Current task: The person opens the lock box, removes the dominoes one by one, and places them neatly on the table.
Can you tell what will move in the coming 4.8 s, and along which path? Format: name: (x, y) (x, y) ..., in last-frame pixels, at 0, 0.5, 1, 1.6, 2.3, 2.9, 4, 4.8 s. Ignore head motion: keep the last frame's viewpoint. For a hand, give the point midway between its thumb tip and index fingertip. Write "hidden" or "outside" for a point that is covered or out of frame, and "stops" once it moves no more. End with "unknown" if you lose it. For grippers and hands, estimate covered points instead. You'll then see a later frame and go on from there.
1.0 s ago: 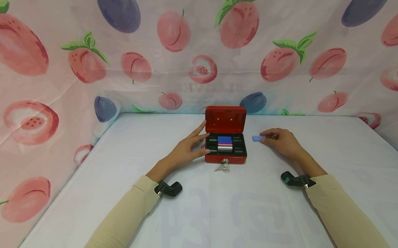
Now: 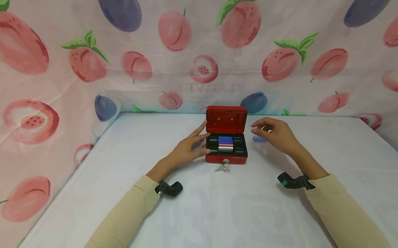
right hand: (253, 129) (244, 134) (237, 142) (231, 147) (230, 149) stops

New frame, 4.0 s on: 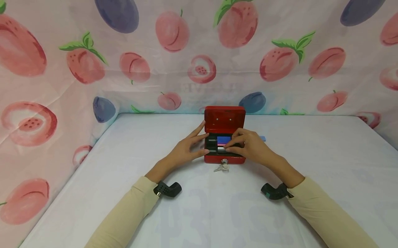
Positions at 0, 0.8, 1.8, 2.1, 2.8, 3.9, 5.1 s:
white domino: (223, 147) (224, 149) (231, 141) (231, 142) (231, 143) (250, 126) (274, 132)
right hand: (227, 150) (227, 150) (235, 141) (234, 142) (235, 142) (255, 125) (279, 129)

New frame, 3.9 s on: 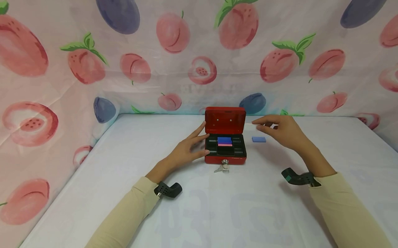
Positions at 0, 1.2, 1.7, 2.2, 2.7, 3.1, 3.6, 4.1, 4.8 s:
white domino: (251, 127) (274, 133) (275, 137) stops
right hand: (255, 126) (279, 129) (279, 133) (279, 135) (278, 135) (275, 137) (274, 139) (274, 138) (280, 128)

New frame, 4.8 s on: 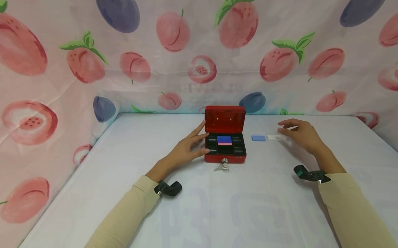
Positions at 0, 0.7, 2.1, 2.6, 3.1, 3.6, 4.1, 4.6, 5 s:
right hand: (279, 127) (271, 122) (230, 135) (228, 138) (227, 139) (226, 140) (225, 140) (226, 139) (227, 136)

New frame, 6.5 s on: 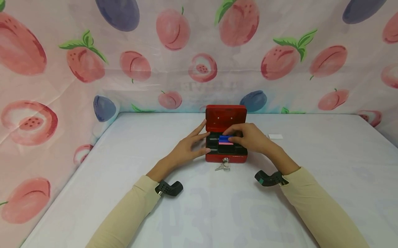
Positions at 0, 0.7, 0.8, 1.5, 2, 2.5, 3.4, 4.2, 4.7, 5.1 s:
dark blue domino: (226, 138) (235, 127) (237, 128) (257, 133) (262, 141) stops
right hand: (228, 138) (235, 126) (237, 127) (259, 132) (265, 139) (266, 142) stops

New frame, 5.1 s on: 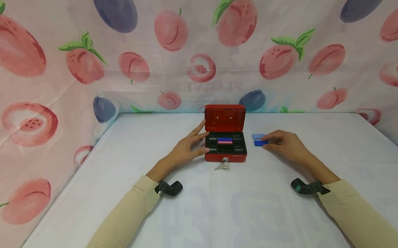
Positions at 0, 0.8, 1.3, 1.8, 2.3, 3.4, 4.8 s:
right hand: (264, 143) (266, 143) (266, 143) (266, 143) (266, 138) (239, 131) (226, 139)

